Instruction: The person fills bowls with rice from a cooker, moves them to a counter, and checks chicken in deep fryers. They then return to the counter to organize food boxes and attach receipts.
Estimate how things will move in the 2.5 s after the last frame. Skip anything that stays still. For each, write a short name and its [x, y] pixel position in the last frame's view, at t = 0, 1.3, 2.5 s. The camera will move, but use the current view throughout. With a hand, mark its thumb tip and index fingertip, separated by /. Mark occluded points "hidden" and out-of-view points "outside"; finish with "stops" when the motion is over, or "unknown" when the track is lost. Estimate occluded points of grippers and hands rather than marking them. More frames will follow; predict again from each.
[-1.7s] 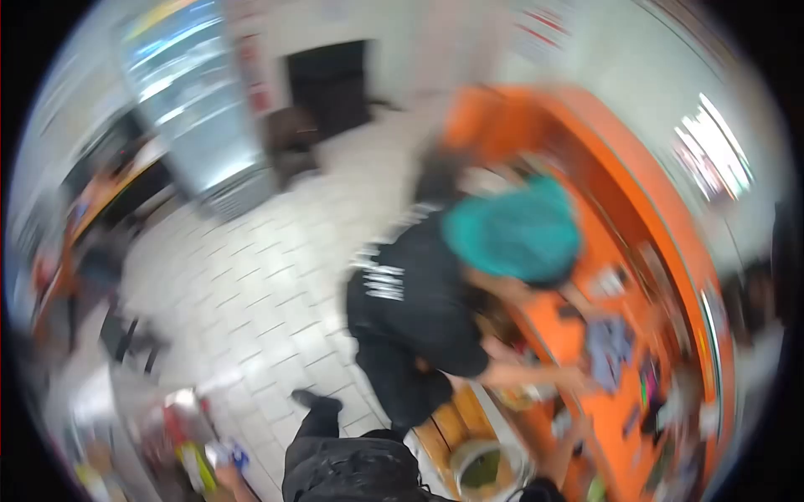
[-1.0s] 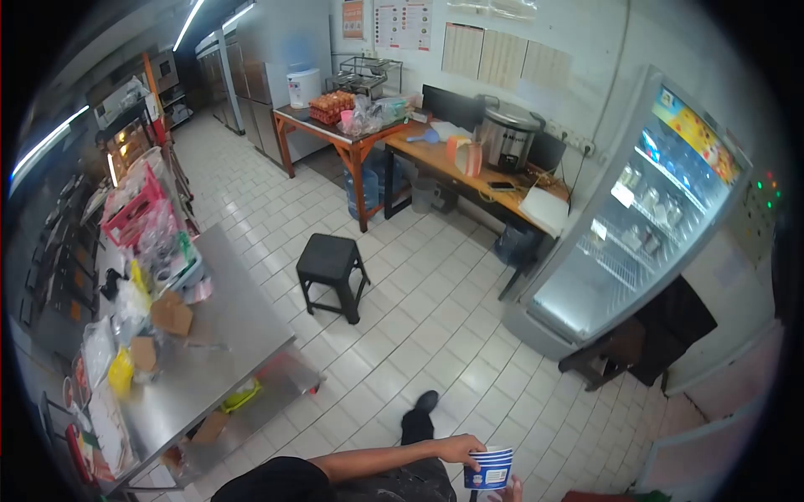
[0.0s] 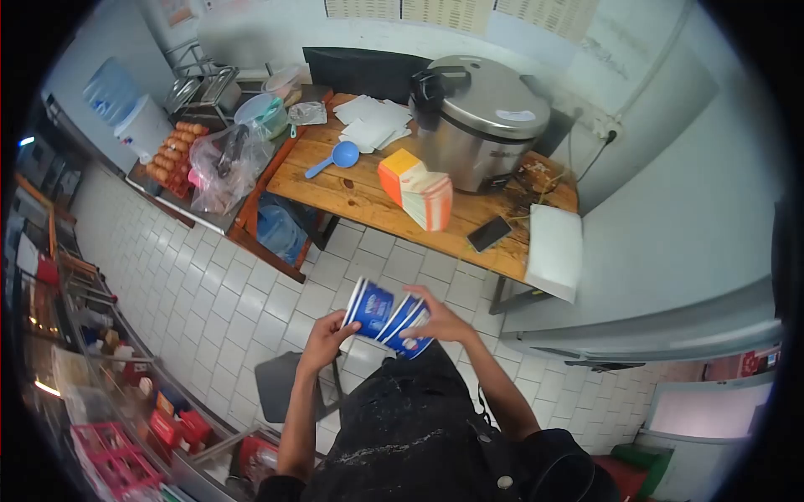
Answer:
blue and white paper bowl: [410, 329] [350, 187] [350, 187]
blue and white paper bowl: [374, 310] [341, 106] [341, 106]
blue and white paper bowl: hidden [350, 119] [317, 155]
blue and white paper bowl: hidden [347, 110] [293, 179]
blue plastic rice scoop: [339, 157] [332, 147] [429, 66]
left hand: [361, 326]/[361, 323] [338, 126]/[343, 125] [281, 201]/[289, 193]
right hand: [406, 339]/[405, 291] [310, 163]/[318, 159] [408, 107]/[422, 91]

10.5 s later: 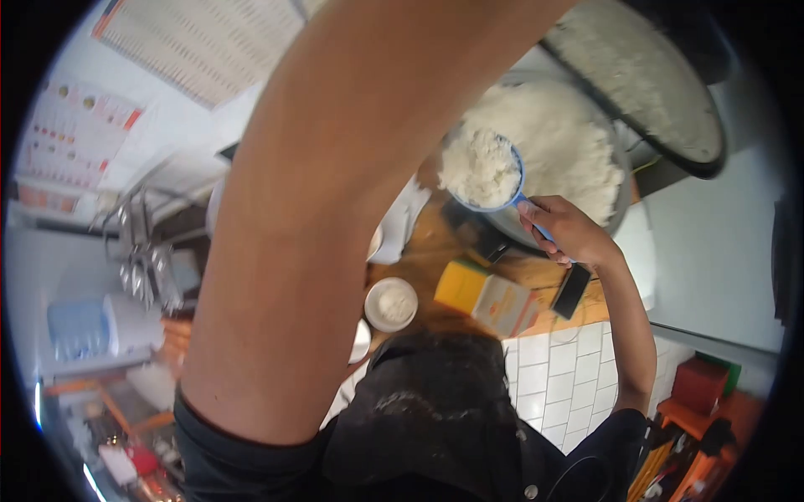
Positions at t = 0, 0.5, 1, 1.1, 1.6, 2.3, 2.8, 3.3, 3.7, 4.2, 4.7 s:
blue plastic rice scoop: hidden hidden hidden [582, 102] [551, 125] [510, 167] [531, 188] [391, 288] hidden hidden hidden
steel rice cooker lid: hidden hidden hidden [645, 82] [642, 75] [648, 79] [651, 83] [612, 91] [611, 124] [627, 131] [637, 105]

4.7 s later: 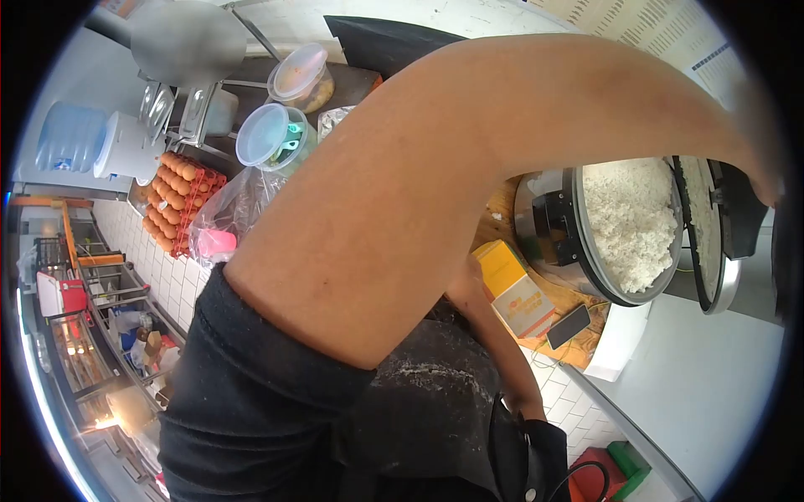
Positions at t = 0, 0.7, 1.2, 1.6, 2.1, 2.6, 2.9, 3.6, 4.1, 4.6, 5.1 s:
blue and white paper bowl: [420, 245] [420, 245] [420, 245] [420, 245] [420, 245] [420, 245] [415, 235] [376, 317] [411, 476] outside outside
blue and white paper bowl: [428, 175] [428, 175] [428, 175] [428, 175] [428, 175] [433, 182] [433, 184] [369, 250] [371, 481] outside outside
blue and white paper bowl: hidden [374, 200] [374, 200] [374, 200] [374, 200] [374, 197] [376, 197] [313, 297] [376, 490] outside outside
blue and white paper bowl: [363, 258] [363, 258] [363, 258] [363, 258] [363, 258] [357, 245] [358, 245] [336, 344] [413, 477] outside outside
blue plastic rice scoop: hidden [448, 185] [439, 167] [440, 173] [490, 158] [486, 185] [486, 185] hidden hidden hidden hidden
steel rice cooker lid: [716, 226] [640, 208] [638, 204] [634, 203] [634, 206] [634, 206] [634, 206] hidden hidden hidden hidden
right hand: [445, 256]/[454, 256] [461, 226]/[468, 224] [447, 188]/[453, 194] [451, 201]/[456, 209] [478, 186]/[491, 186] [424, 211]/[422, 202] [424, 210]/[423, 209] [373, 298]/[374, 291] [400, 486]/[391, 484] outside outside

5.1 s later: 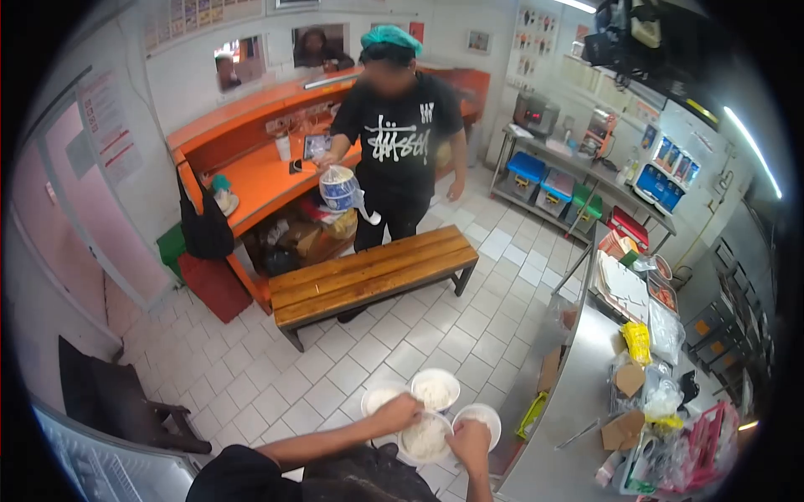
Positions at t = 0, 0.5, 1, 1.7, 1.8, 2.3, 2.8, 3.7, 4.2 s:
blue and white paper bowl: [426, 438] [498, 309] [543, 226] [600, 192] [609, 192] [634, 212] [672, 240] [723, 311] [743, 362]
blue and white paper bowl: [477, 427] [535, 294] [565, 222] [618, 199] [626, 200] [647, 220] [681, 248] [728, 318] [744, 363]
blue and white paper bowl: [435, 390] [499, 288] [538, 225] [606, 200] [618, 206] [642, 223] [678, 255] [724, 330] [739, 390]
blue and white paper bowl: [384, 400] [459, 301] [510, 231] [587, 193] [601, 197] [629, 213] [669, 245] [719, 319] [739, 380]
left hand: [419, 416]/[417, 413] [491, 297]/[489, 296] [537, 223]/[537, 221] [600, 190]/[601, 191] [611, 193]/[611, 194] [638, 213]/[638, 214] [676, 242]/[676, 244] [725, 315]/[724, 317] [742, 372]/[741, 374]
right hand: [450, 436]/[455, 434] [516, 309]/[520, 308] [555, 230]/[558, 231] [605, 201]/[607, 202] [613, 201]/[615, 203] [637, 220]/[638, 222] [673, 247]/[674, 250] [721, 319]/[722, 320] [739, 369]/[739, 369]

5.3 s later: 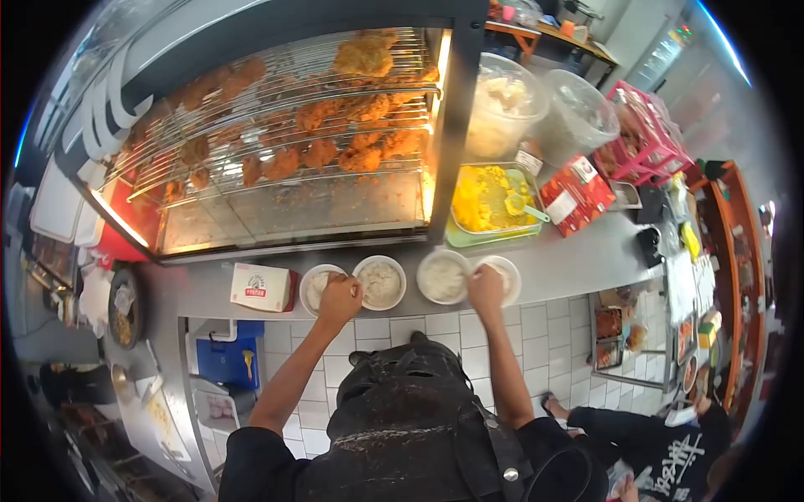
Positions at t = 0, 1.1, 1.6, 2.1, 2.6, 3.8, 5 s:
left hand: [362, 288]/[358, 288] [360, 478]/[344, 479] outside outside outside outside outside
right hand: [472, 277]/[477, 277] [332, 394]/[324, 394] [324, 460]/[323, 460] [299, 495]/[298, 495] [270, 487]/[271, 489] outside outside

